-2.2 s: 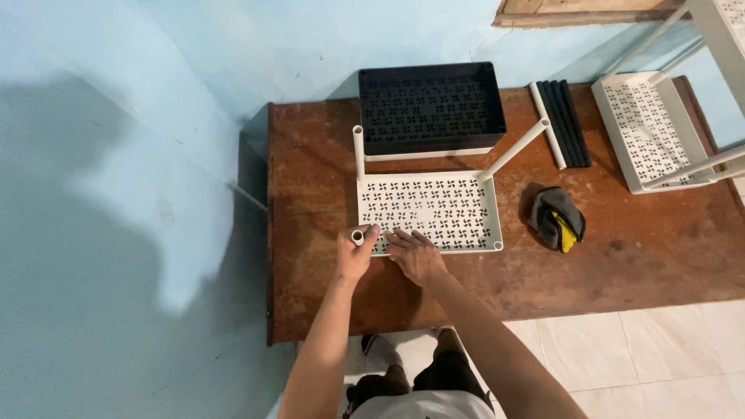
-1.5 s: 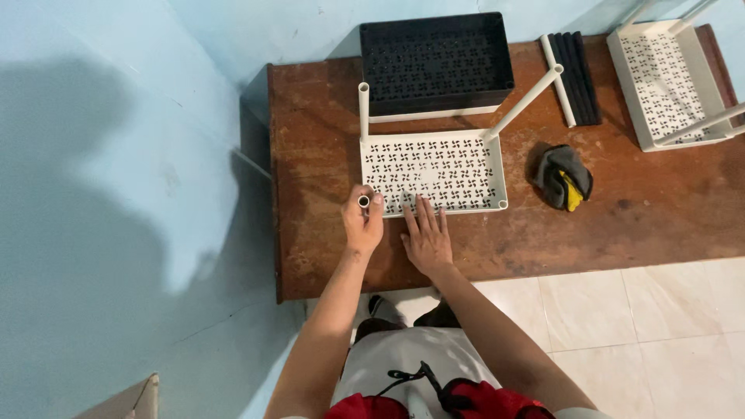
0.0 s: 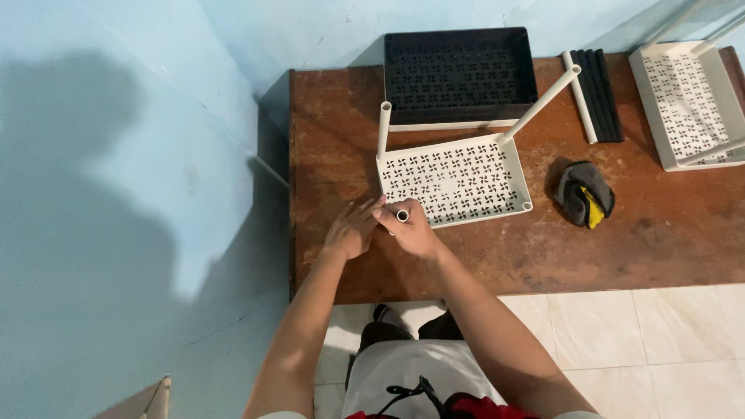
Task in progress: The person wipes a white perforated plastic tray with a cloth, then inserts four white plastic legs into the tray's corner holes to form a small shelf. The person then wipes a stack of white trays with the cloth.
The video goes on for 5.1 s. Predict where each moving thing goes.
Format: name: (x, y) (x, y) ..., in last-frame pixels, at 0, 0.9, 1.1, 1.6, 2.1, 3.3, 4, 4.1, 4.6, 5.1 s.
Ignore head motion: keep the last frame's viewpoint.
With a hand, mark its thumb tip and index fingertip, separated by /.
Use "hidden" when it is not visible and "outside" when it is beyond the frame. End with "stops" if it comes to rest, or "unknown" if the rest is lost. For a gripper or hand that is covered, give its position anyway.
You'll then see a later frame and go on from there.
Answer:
white perforated tray: (453, 183) (451, 196) (451, 194) (454, 201) (466, 196) (466, 196) (466, 196) (466, 196) (466, 196) (471, 193)
white plastic leg: (399, 220) (397, 231) (397, 237) (395, 230) (413, 220) stops
white plastic leg: (580, 98) (580, 98) (580, 98) (580, 98) (580, 98) (574, 104) (599, 123) (601, 134) (618, 177) (606, 183)
left hand: (368, 234)/(384, 207) (408, 218)/(405, 221) (407, 214)/(402, 231) (406, 212)/(397, 226) (435, 256)/(435, 247) (562, 152)/(562, 149) (610, 122)/(597, 112) (628, 104)/(628, 98) (584, 139)/(602, 147) (559, 226)/(556, 216)
right hand: (376, 210)/(386, 226) (434, 242)/(431, 236) (435, 237)/(430, 232) (436, 240)/(432, 234) (482, 244)/(477, 218) (572, 153)/(573, 148) (600, 175)/(607, 156) (605, 187)/(604, 172) (676, 180)/(668, 170) (662, 165)/(660, 156)

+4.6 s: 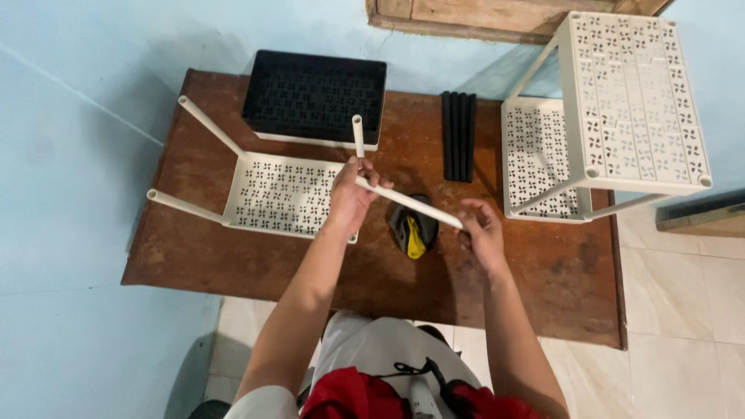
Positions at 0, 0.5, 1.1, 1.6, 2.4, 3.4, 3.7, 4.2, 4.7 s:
white perforated tray: (289, 196) (294, 199) (288, 199) (282, 200) (284, 199) (302, 194) stops
white plastic leg: (410, 203) (385, 206) (317, 221) (325, 232) (351, 231) (360, 212) (352, 214) (373, 218) (370, 220)
left hand: (351, 159)/(368, 169) (354, 242)/(359, 233) (346, 239)/(348, 235) (333, 236)/(346, 229) (371, 220)/(358, 228) (326, 229)/(336, 217) (327, 233)/(338, 231) (338, 213)/(343, 201) (383, 205)/(376, 222)
right hand: (463, 214)/(461, 204) (393, 191)/(399, 183) (310, 214)/(322, 207) (322, 230)/(338, 226) (344, 206)/(350, 200) (350, 194)/(354, 209) (344, 197)/(355, 221) (351, 210)/(356, 221) (344, 217)/(356, 205)

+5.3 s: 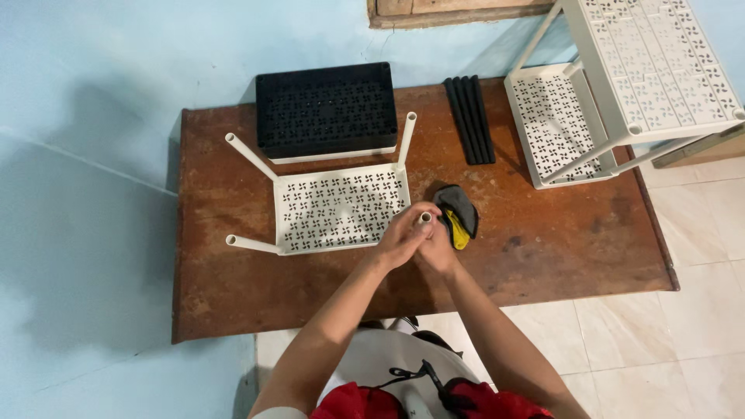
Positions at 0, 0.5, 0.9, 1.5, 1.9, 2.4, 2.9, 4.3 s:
white perforated tray: (342, 208) (337, 209) (337, 213) (344, 239) (361, 220) (360, 219) (358, 229) (351, 218)
white plastic leg: (254, 244) (254, 244) (254, 244) (274, 296) (278, 240) (279, 247) (281, 251) (278, 256)
white plastic leg: (423, 223) (417, 231) (416, 229) (431, 231) (444, 234) (445, 229) (447, 231) (442, 224)
left hand: (428, 222)/(433, 220) (363, 254)/(372, 242) (352, 255)/(358, 243) (313, 293)/(305, 297) (287, 248)/(263, 228) (281, 221)/(286, 244) (285, 228)/(289, 238) (271, 232)/(272, 254)
right hand: (406, 229)/(407, 221) (415, 210)/(417, 237) (411, 204)/(423, 223) (439, 189)/(434, 213) (449, 196)/(449, 222) (439, 198)/(449, 220) (443, 196)/(442, 216) (441, 200)/(449, 218)

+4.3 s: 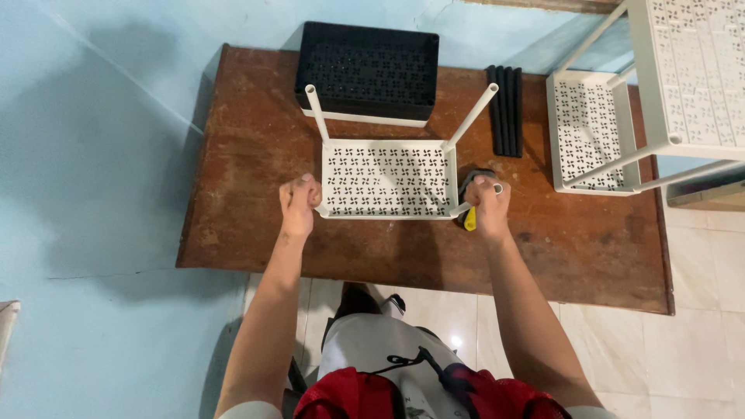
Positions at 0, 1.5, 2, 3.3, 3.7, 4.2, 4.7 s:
white perforated tray: (388, 179) (395, 180) (396, 173) (398, 181) stops
white plastic leg: (312, 200) (319, 209) (319, 209) (327, 199) stops
left hand: (309, 177)/(305, 199) (321, 107)/(317, 126) (325, 82)/(324, 109) (313, 171)/(329, 177) (318, 186)/(320, 202) (321, 182)/(325, 194) (311, 179)/(323, 192)
right hand: (479, 178)/(482, 198) (486, 110)/(494, 127) (490, 89)/(492, 112) (509, 161)/(501, 169) (494, 175)/(498, 202) (512, 170)/(506, 196) (524, 169)/(502, 189)

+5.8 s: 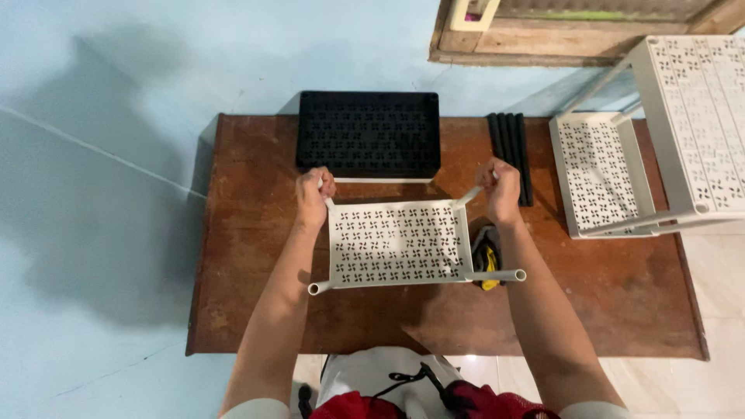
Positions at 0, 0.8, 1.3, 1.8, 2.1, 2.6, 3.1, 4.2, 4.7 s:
white perforated tray: (399, 242) (387, 243) (322, 237) (261, 221) (252, 224) (244, 228) stops
white plastic leg: (321, 286) (305, 270) (211, 205) (160, 151) (178, 140) stops
white plastic leg: (496, 276) (483, 268) (347, 293) (312, 256) (279, 274) (239, 296) stops
white plastic leg: (325, 193) (312, 181) (274, 144) (250, 127) (267, 135) stops
white plastic leg: (476, 190) (471, 188) (404, 229) (220, 281) (175, 283) (145, 294) stops
left hand: (317, 171)/(323, 191) (310, 282)/(300, 259) (284, 296)/(278, 274) (223, 297)/(204, 281) (179, 284)/(168, 272) (235, 338)/(222, 341) (335, 236)/(328, 219) (308, 185)/(292, 167) (321, 198)/(319, 186)
right hand: (499, 161)/(490, 178) (470, 283)/(464, 270) (344, 308)/(342, 294) (249, 295)/(238, 275) (285, 296)/(288, 286) (292, 285)/(302, 262) (394, 228)/(399, 215) (436, 167)/(440, 159) (437, 146)/(439, 133)

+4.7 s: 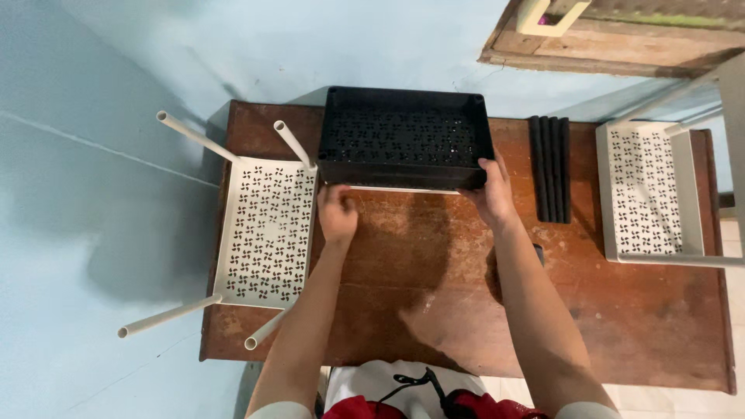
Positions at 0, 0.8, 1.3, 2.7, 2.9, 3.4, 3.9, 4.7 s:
stack of black trays: (404, 137) (429, 136) (414, 146) (401, 140) stops
white perforated tray: (402, 190) (397, 211) (393, 242) (453, 272) (493, 280) (520, 282) (512, 280) (514, 275)
grey and yellow cloth: (537, 256) (537, 256) (537, 256) (526, 314) (612, 347) (553, 315) (638, 312) (571, 286)
left hand: (347, 199)/(345, 186) (366, 234)/(372, 226) (376, 233)/(370, 236) (440, 285)/(440, 259) (479, 295)/(481, 268) (499, 290)/(505, 270) (507, 289)/(517, 263) (501, 281)/(510, 253)
right hand: (483, 159)/(484, 141) (511, 161)/(515, 150) (487, 168)/(496, 158) (509, 320)/(530, 297) (588, 344)/(613, 334) (525, 313)/(541, 289) (617, 309)/(630, 295) (546, 277)/(568, 271)

